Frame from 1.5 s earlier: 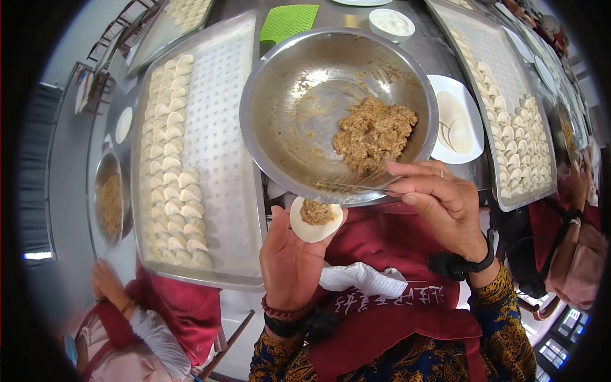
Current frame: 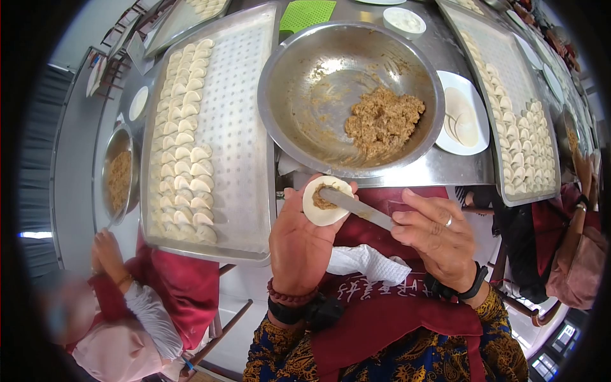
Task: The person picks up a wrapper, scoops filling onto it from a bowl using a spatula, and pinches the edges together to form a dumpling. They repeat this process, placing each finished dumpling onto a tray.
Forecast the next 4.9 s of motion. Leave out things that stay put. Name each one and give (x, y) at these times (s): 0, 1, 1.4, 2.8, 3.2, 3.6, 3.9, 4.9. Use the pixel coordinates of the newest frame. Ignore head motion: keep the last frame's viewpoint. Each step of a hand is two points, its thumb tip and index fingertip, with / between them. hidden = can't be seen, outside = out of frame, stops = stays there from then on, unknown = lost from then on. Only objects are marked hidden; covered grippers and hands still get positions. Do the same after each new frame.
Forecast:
flat metal spatula: (363, 209) (425, 167) (412, 147) (419, 150) stops
round white dumpling wrapper: (327, 201) (342, 205) (370, 210) (414, 244) (418, 238) (420, 233) (418, 236) (418, 244)
left hand: (287, 188)/(325, 175) (300, 190)/(343, 181) (332, 189)/(371, 185) (432, 250)/(431, 216) (423, 241)/(427, 215) (410, 241)/(412, 205) (410, 243)/(419, 211) (427, 250)/(419, 206)
right hand: (406, 235)/(401, 230) (461, 195)/(465, 189) (433, 159)/(435, 154) (431, 238)/(431, 233) (428, 234)/(427, 222) (435, 238)/(419, 217) (438, 232)/(425, 224) (430, 241)/(422, 227)

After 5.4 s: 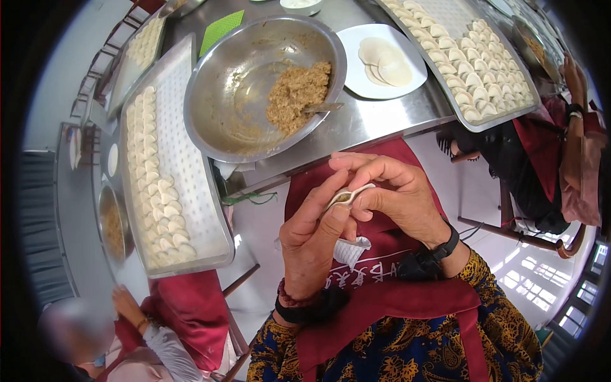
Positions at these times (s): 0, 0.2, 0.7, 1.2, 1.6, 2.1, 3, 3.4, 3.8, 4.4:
round white dumpling wrapper: (347, 198) (345, 205) (341, 213) (328, 216) (327, 220) (325, 209) (327, 203) (329, 204) (337, 200) (343, 202)
left hand: (340, 206)/(342, 174) (330, 202)/(347, 180) (312, 192)/(346, 180) (292, 191)/(341, 190) (290, 184)/(348, 191) (301, 182)/(345, 176) (299, 181)/(344, 174) (307, 180)/(344, 173) (318, 185)/(341, 176) (300, 179)/(343, 171)
right hand: (358, 194)/(356, 191) (358, 200)/(351, 193) (355, 202)/(351, 198) (346, 214)/(339, 201) (342, 216)/(337, 209) (333, 209)/(331, 197) (336, 203)/(332, 189) (337, 198)/(333, 194) (337, 205)/(329, 182) (339, 194)/(333, 189)

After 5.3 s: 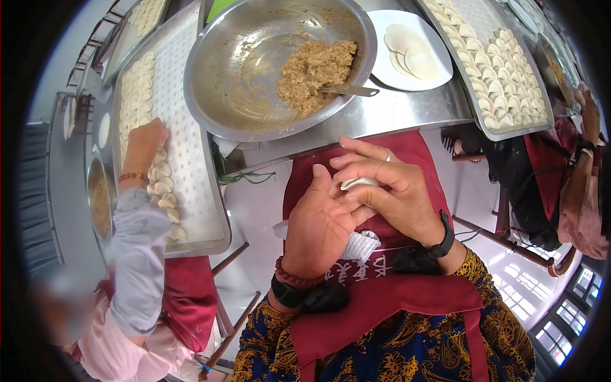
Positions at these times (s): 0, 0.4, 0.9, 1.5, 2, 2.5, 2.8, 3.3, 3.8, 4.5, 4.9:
round white dumpling wrapper: (358, 184) (352, 188) (357, 187) (349, 193) (347, 193) (357, 188) (354, 184) (351, 186) (350, 194) (362, 182) (355, 163)
right hand: (350, 193)/(343, 179) (347, 193)/(345, 184) (351, 195)/(346, 185) (355, 185)/(351, 180) (354, 186)/(350, 183) (359, 187)/(351, 176) (358, 192)/(355, 189) (357, 193)/(350, 180) (351, 200)/(346, 172) (361, 183)/(359, 171) (355, 167)/(357, 147)

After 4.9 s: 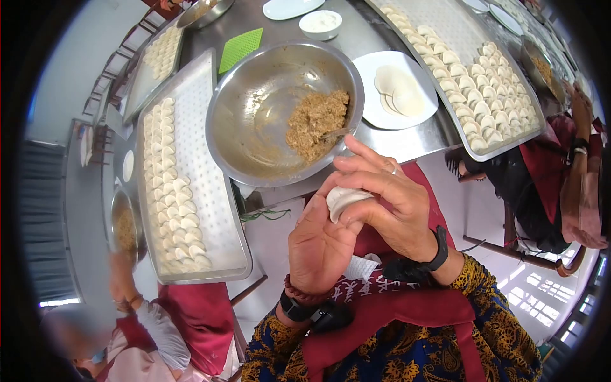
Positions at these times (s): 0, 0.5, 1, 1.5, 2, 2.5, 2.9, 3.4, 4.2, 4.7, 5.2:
round white dumpling wrapper: (346, 202) (344, 201) (344, 194) (357, 201) (369, 207) (396, 181) (459, 56) (425, 19) (415, 21) (420, 24) (420, 24)
left hand: (315, 196)/(340, 170) (318, 197)/(340, 169) (303, 190)/(337, 165) (313, 187)/(370, 184) (312, 181)/(375, 184) (316, 178)/(370, 182) (320, 184)/(357, 189) (312, 188)/(343, 188) (309, 183)/(340, 187) (336, 182)/(362, 187) (339, 194)/(364, 195)
right hand: (345, 205)/(344, 190) (359, 201)/(366, 188) (363, 199)/(370, 179) (363, 230)/(361, 220) (373, 211)/(366, 200) (410, 171)/(404, 170) (450, 44)/(449, 48) (419, 11)/(418, 13) (415, 21)/(411, 19) (406, 67)/(400, 57) (405, 98)/(401, 81)

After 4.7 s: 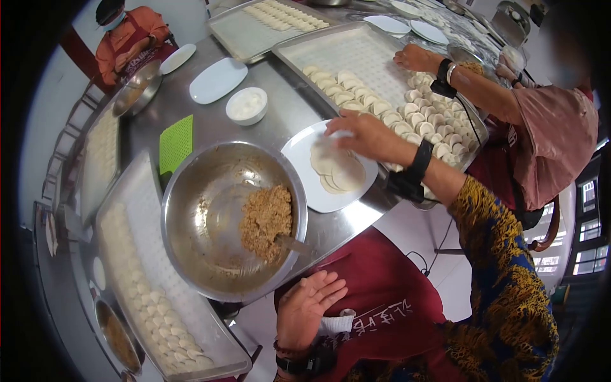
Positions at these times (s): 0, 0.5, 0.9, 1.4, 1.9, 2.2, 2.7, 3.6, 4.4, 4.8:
round white dumpling wrapper: hidden (340, 177) (331, 248) (316, 294) (312, 300) (315, 298) (306, 299) (294, 295) (283, 304) (276, 308)
left hand: (300, 279)/(324, 275) (306, 292)/(328, 284) (314, 291)/(318, 271) (319, 298)/(321, 279) (316, 298)/(320, 283) (318, 297)/(323, 281) (308, 295)/(313, 281) (262, 293)/(295, 270) (279, 305)/(287, 285) (269, 308)/(278, 289)
right hand: (339, 142)/(331, 132) (344, 177)/(337, 161) (339, 236)/(337, 225) (326, 275)/(317, 266) (315, 294)/(305, 286) (312, 291)/(304, 288) (306, 293)/(296, 288) (310, 300)/(299, 299) (301, 261)/(292, 240) (298, 255)/(290, 243)

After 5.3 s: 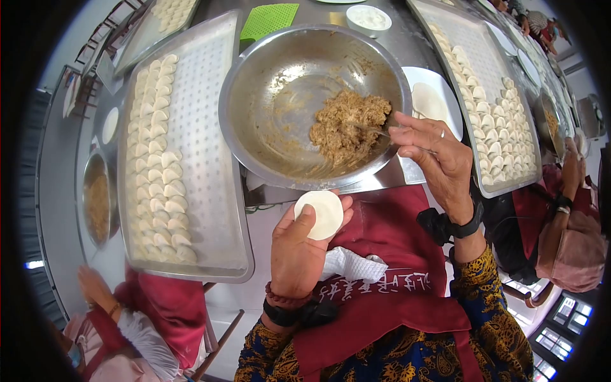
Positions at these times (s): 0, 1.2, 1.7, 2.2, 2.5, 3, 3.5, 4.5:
flat metal spatula: (377, 131) (381, 153) (380, 163) (369, 193) (350, 219) (376, 216) (367, 220) (386, 179)
round white dumpling wrapper: (319, 215) (319, 215) (324, 227) (315, 209) (313, 205) (307, 203) (322, 210) (305, 226)
left hand: (308, 206)/(325, 192) (287, 198)/(322, 189) (286, 205)/(328, 198) (258, 194)/(314, 173) (257, 193)/(315, 172) (251, 194)/(308, 173) (262, 195)/(322, 175) (252, 211)/(306, 197)
right hand: (400, 150)/(396, 136) (407, 143)/(395, 142) (427, 145)/(409, 141) (430, 204)/(413, 191) (380, 266)/(375, 256) (412, 270)/(414, 250) (402, 268)/(403, 256) (426, 203)/(423, 195)

